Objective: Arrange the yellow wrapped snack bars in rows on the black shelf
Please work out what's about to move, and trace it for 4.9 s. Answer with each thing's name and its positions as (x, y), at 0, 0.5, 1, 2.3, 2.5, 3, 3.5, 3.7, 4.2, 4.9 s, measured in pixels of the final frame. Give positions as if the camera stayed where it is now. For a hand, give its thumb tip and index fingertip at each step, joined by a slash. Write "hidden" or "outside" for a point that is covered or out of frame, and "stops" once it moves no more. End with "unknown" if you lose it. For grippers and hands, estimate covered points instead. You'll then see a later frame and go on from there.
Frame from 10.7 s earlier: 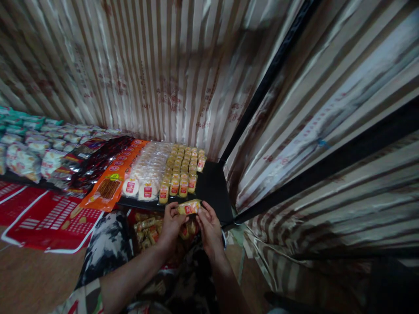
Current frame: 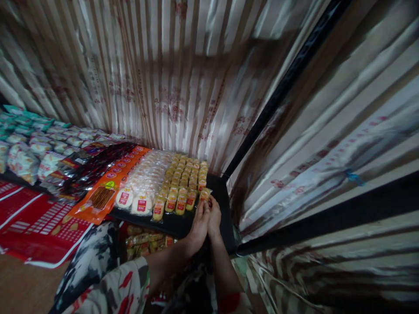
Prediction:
yellow wrapped snack bar: hidden hidden hidden hidden hidden (150, 249) (180, 247) (198, 230) (204, 202) (200, 200)
right hand: (206, 202)/(208, 196) (204, 200)/(206, 191) (203, 207)/(205, 198) (158, 242)/(156, 236) (161, 239)/(160, 236) (154, 253)/(158, 245) (180, 253)/(181, 242) (197, 236)/(200, 229) (205, 208)/(207, 204) (201, 205)/(205, 199)

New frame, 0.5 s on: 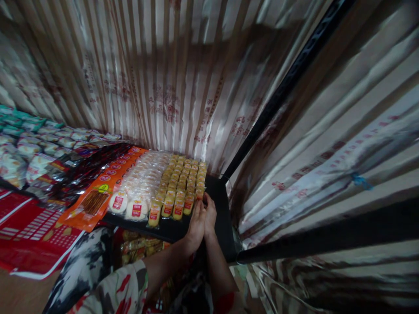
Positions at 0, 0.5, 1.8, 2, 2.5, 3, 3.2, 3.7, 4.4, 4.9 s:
yellow wrapped snack bar: hidden hidden hidden hidden (145, 257) (176, 257) (196, 237) (202, 206) (198, 203) (198, 204)
right hand: (203, 204)/(205, 194) (201, 212)/(204, 202) (154, 248)/(153, 241) (158, 244)/(157, 241) (149, 263)/(153, 252) (176, 264)/(178, 250) (195, 244)/(198, 236) (203, 212)/(205, 208) (199, 209)/(204, 202) (191, 232)/(193, 224)

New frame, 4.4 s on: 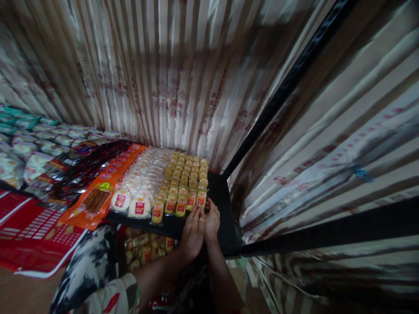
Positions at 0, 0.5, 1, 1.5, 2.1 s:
left hand: (201, 219)/(203, 208) (178, 249)/(187, 249) (139, 240)/(141, 234) (143, 241)/(142, 233) (147, 247)/(146, 259)
right hand: (202, 206)/(207, 198) (195, 229)/(197, 220) (151, 250)/(149, 242) (154, 250)/(153, 240) (155, 259)/(150, 249)

